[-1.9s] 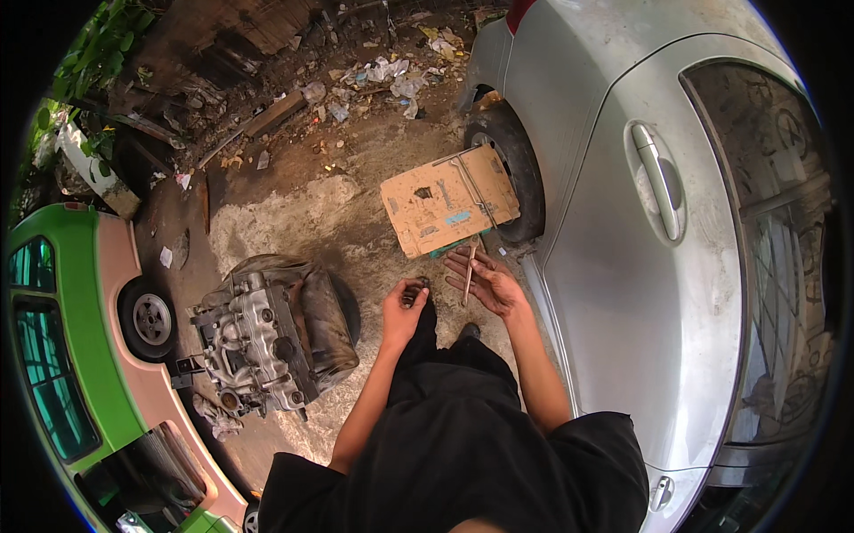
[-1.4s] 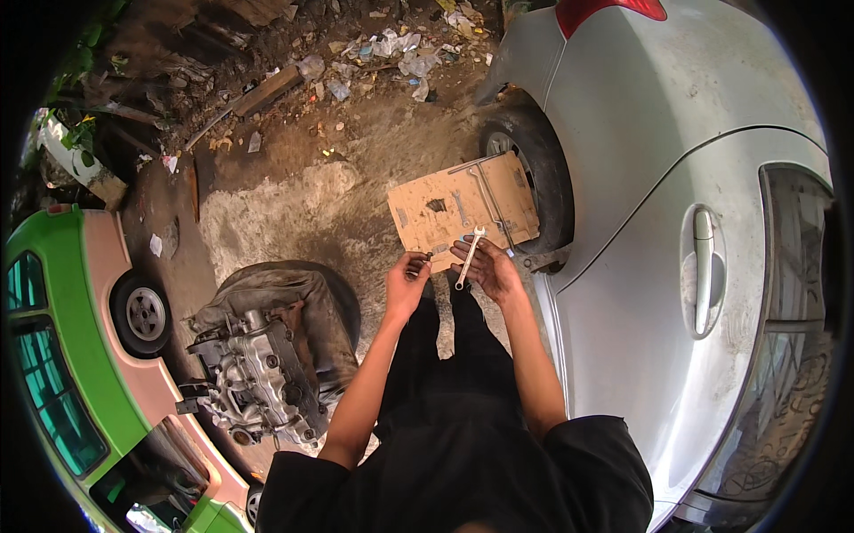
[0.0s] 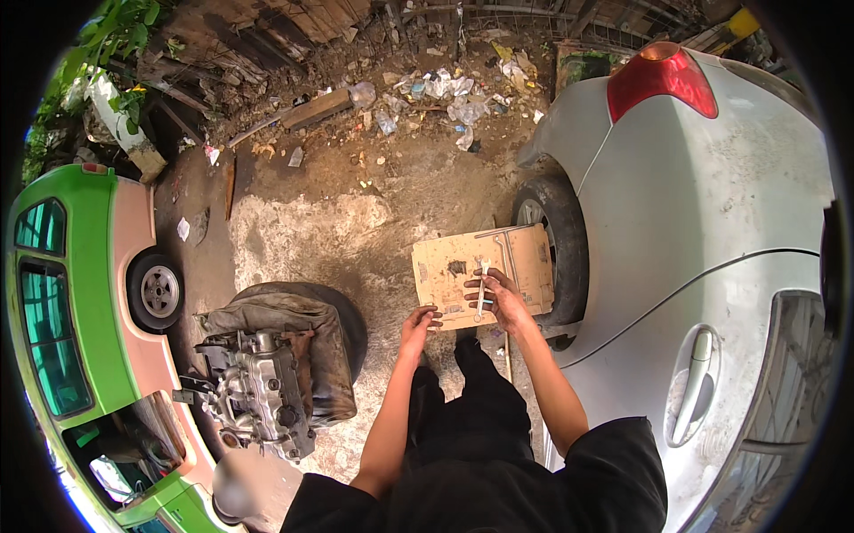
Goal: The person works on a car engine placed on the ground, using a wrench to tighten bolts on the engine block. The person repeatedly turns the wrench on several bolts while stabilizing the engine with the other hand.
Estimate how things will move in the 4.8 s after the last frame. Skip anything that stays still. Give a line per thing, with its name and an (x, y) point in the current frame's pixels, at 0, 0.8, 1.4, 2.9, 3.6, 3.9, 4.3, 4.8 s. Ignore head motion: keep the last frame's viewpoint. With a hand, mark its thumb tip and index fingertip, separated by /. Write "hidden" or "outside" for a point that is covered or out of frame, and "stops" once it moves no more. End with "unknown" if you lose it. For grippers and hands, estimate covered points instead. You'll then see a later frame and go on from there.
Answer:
silver combination wrench: (482, 289) (442, 460) (418, 507) (272, 498) (243, 470) (238, 460) (251, 453) (273, 432)
left hand: (431, 312)/(436, 307) (387, 424)/(398, 422) (377, 475)/(388, 474) (238, 464)/(245, 466) (216, 436)/(224, 440) (220, 435)/(227, 438) (231, 421)/(238, 419) (236, 423)/(241, 418)
right hand: (487, 275)/(476, 276) (443, 463)/(449, 458) (431, 508)/(427, 498) (277, 500)/(276, 496) (249, 474)/(245, 465) (242, 464)/(240, 455) (254, 455)/(255, 447) (271, 433)/(275, 425)

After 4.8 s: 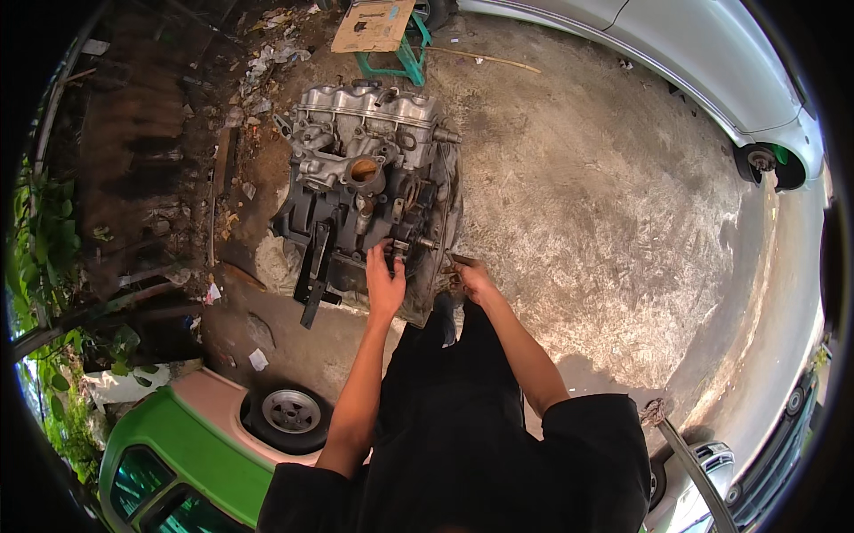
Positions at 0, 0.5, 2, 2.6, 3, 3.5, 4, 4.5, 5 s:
silver combination wrench: (456, 259) (429, 260) (432, 261) (429, 252) (428, 251) (427, 253) (427, 259) (430, 267) (440, 254)
left hand: (396, 257)/(390, 238) (409, 249)/(410, 237) (407, 252)/(406, 244) (407, 253)/(404, 245) (406, 253)/(402, 245) (406, 253)/(402, 245) (406, 253)/(402, 245) (401, 250)/(398, 240) (383, 262)/(382, 252)
right hand: (454, 258)/(448, 253) (433, 262)/(432, 254) (429, 270)/(428, 263) (432, 264)/(425, 251) (436, 266)/(426, 247) (432, 265)/(424, 253) (432, 267)/(428, 260) (436, 277)/(427, 264) (446, 268)/(439, 255)

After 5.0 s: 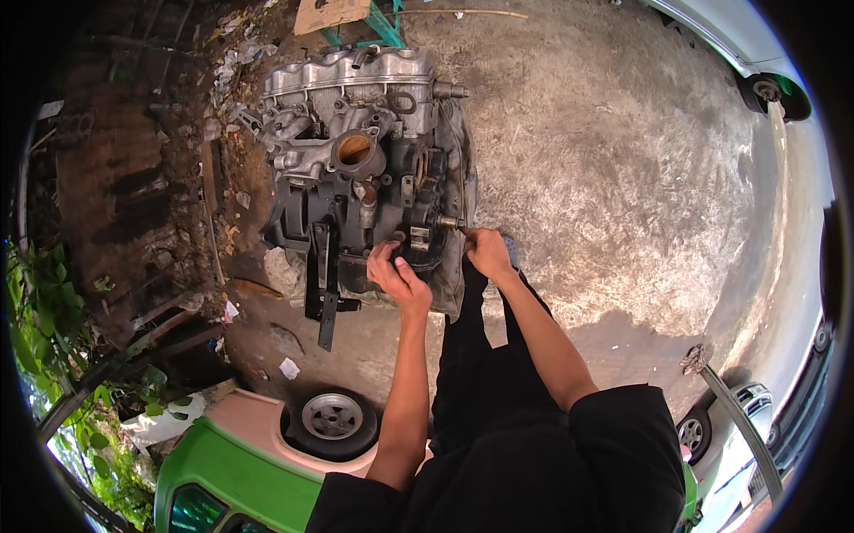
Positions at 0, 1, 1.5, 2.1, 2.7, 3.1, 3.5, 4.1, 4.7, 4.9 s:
silver combination wrench: (463, 231) (462, 262) (430, 296) (430, 294) (438, 280) (450, 276) (446, 275) (442, 270) stops
left hand: (401, 256)/(397, 243) (415, 285)/(415, 276) (409, 287)/(421, 288) (412, 282)/(421, 273) (423, 259)/(423, 259) (432, 257)/(430, 255) (431, 262)/(428, 256) stops
right hand: (473, 245)/(462, 231) (465, 268)/(462, 266) (450, 302)/(450, 291) (434, 292)/(431, 302) (454, 212)/(450, 202) (410, 204)/(397, 191) (411, 208)/(400, 196) (415, 213)/(408, 203) stops

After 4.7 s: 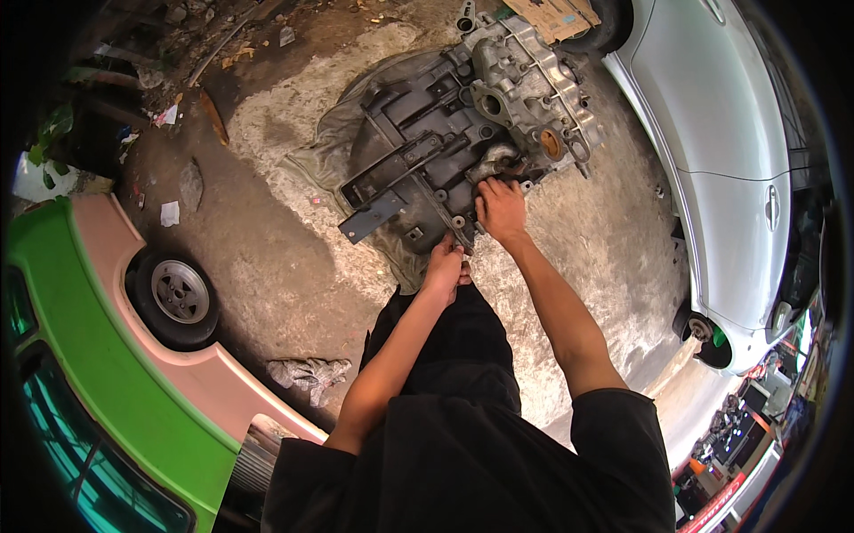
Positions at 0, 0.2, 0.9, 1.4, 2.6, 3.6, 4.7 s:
left hand: (460, 247)/(464, 231) (459, 247)/(454, 229) (467, 240)/(461, 241) (465, 246)/(457, 248) (459, 240)/(462, 247) (453, 253)/(448, 239) (479, 252)/(452, 233)

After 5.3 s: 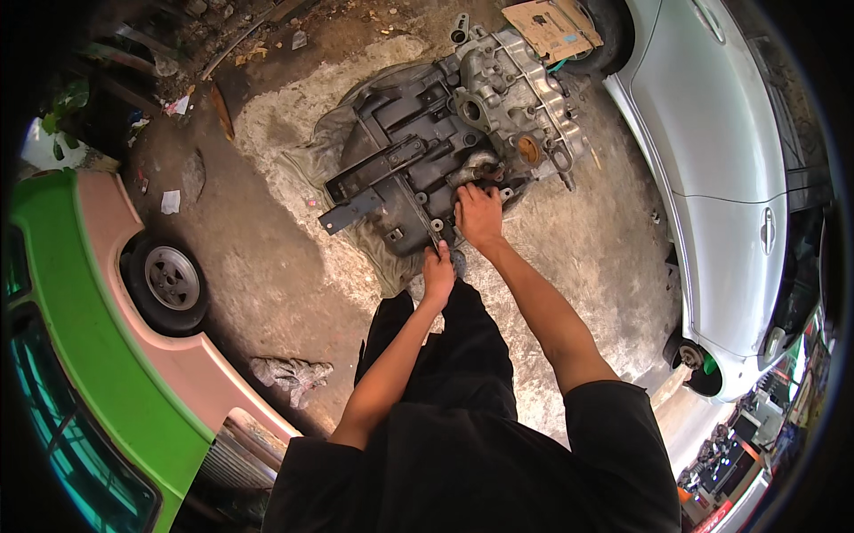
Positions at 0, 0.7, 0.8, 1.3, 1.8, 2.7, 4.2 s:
silver combination wrench: (436, 248) (435, 244) (433, 243) (420, 248) (402, 232) (403, 219) (427, 258)
left hand: (442, 240)/(443, 255) (438, 237)/(447, 259) (436, 237)/(445, 257) (426, 242)/(422, 249) (412, 237)/(408, 228) (398, 206)/(404, 215) (433, 264)/(424, 241)
right hand: (457, 205)/(460, 194) (490, 218)/(485, 194) (489, 221)/(482, 190) (488, 228)/(475, 191) stops

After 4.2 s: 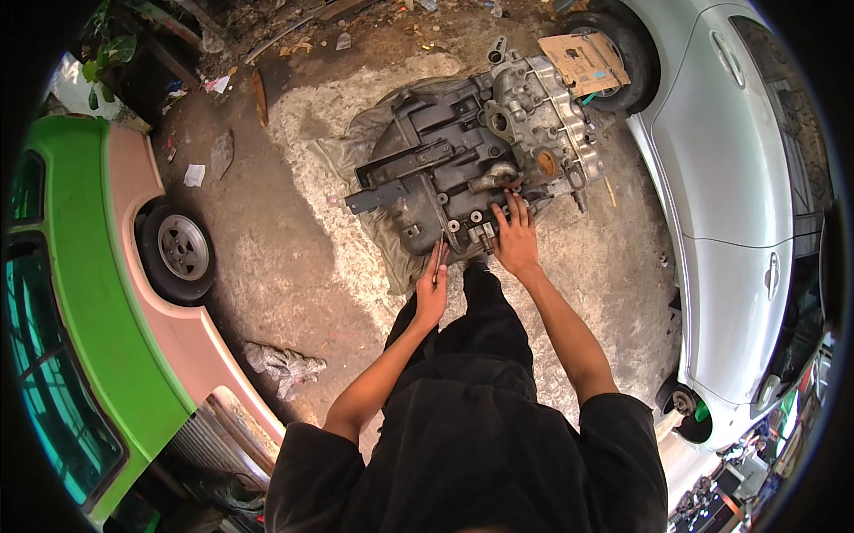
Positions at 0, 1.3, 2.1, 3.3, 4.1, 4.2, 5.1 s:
silver combination wrench: (439, 259) (448, 261) (421, 210) (440, 250) (448, 257) (448, 257) (428, 236)
left hand: (445, 265)/(438, 243) (455, 270)/(444, 243) (424, 199)/(424, 207) (439, 265)/(439, 253) (450, 281)/(440, 240) (452, 280)/(441, 240) (433, 233)/(429, 228)

